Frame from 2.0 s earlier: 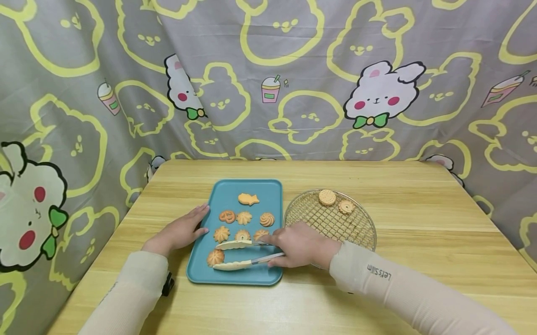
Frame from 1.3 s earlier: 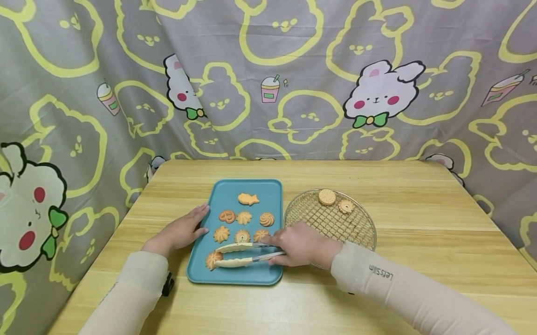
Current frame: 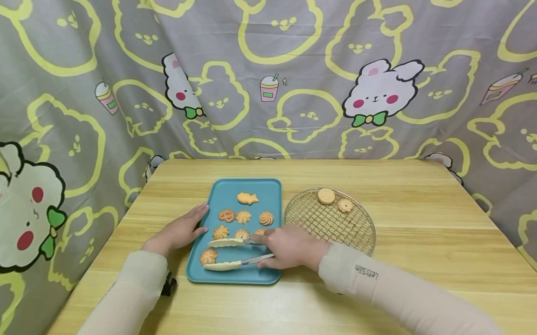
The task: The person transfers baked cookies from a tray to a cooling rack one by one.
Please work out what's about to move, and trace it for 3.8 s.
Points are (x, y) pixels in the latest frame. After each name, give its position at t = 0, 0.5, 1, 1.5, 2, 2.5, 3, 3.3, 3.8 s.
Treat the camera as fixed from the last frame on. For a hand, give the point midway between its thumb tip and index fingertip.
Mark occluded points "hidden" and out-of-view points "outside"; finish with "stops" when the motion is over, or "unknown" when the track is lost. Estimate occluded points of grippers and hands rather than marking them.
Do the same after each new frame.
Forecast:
metal tongs with cream tips: (248, 252) (246, 253) (246, 250) (243, 252) (242, 254) (248, 247) (261, 238) (274, 229) (290, 221)
ridged rosette cookie: (209, 257) (208, 257) (207, 259) (208, 257) (208, 257) (213, 249) (227, 236) (239, 228) (256, 215)
right hand: (254, 254) (252, 255) (255, 253) (248, 254) (247, 256) (255, 249) (271, 240) (283, 233) (299, 225)

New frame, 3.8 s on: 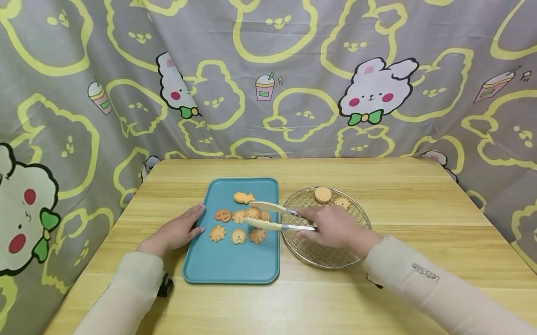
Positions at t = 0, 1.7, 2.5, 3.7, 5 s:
metal tongs with cream tips: (287, 220) (329, 206) (330, 208) (327, 207) (298, 228)
ridged rosette cookie: (253, 215) (299, 197) (302, 200) stops
right hand: (296, 224) (338, 211) (342, 214) (337, 210) (309, 229)

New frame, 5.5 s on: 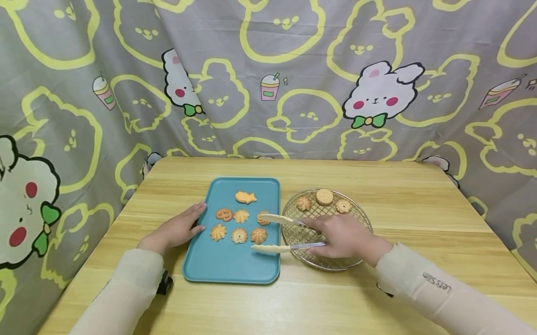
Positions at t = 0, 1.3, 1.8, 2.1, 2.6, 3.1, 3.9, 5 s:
metal tongs with cream tips: (295, 234) (292, 234) (294, 228) (299, 224) (312, 220) (325, 218) (350, 220) (381, 228)
ridged rosette cookie: (259, 235) (259, 236) (258, 228) (263, 221) (276, 214) (291, 210) (314, 209) (344, 217)
right hand: (304, 237) (300, 237) (303, 232) (309, 229) (323, 226) (338, 224) (364, 225) (395, 235)

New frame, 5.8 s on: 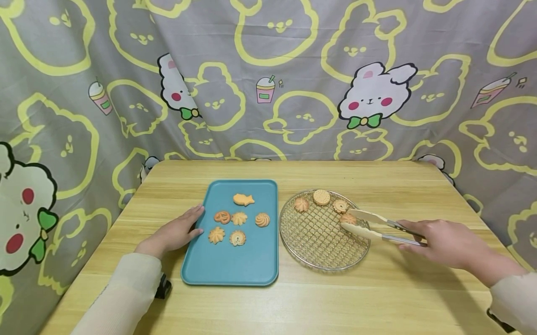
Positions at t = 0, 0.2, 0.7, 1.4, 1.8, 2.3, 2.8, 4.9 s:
metal tongs with cream tips: (386, 229) (386, 231) (386, 228) (373, 225) (355, 226) (336, 226) (319, 222) (291, 219)
right hand: (400, 238) (401, 239) (401, 236) (387, 230) (369, 229) (346, 228) (328, 224) (298, 223)

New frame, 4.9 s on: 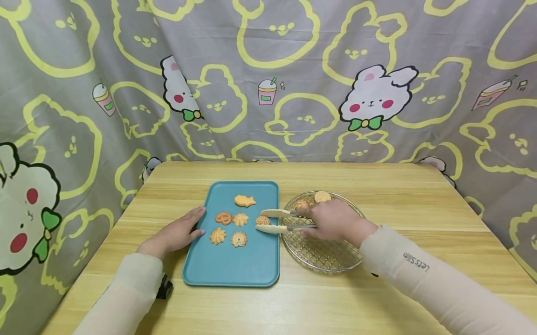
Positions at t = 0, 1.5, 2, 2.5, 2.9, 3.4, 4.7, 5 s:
metal tongs with cream tips: (292, 221) (312, 212) (332, 215) (349, 218) (355, 223) (357, 224) (352, 221) (346, 221)
round swirl cookie: (263, 221) (277, 205) (295, 205) (314, 210) (321, 215) stops
right hand: (299, 224) (324, 217) (344, 221) (362, 223) (368, 227) (371, 228) (365, 224) (359, 223)

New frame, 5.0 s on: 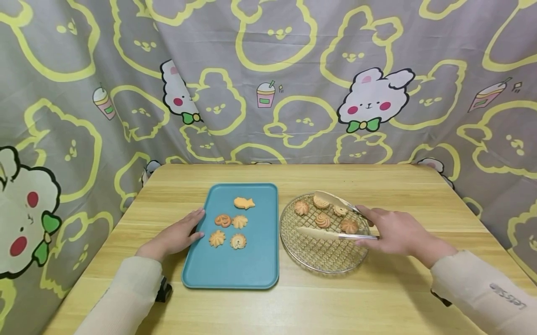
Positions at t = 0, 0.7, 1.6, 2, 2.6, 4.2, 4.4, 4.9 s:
metal tongs with cream tips: (345, 222) (321, 228) (288, 238) (281, 241) (273, 241) (294, 227) (300, 227) (314, 226)
scalloped cookie with center hole: (238, 242) (238, 242) (238, 242) (238, 242) (238, 242) (258, 223) (264, 222) (278, 220)
right hand: (358, 224) (333, 230) (298, 240) (290, 242) (281, 243) (303, 232) (310, 232) (326, 231)

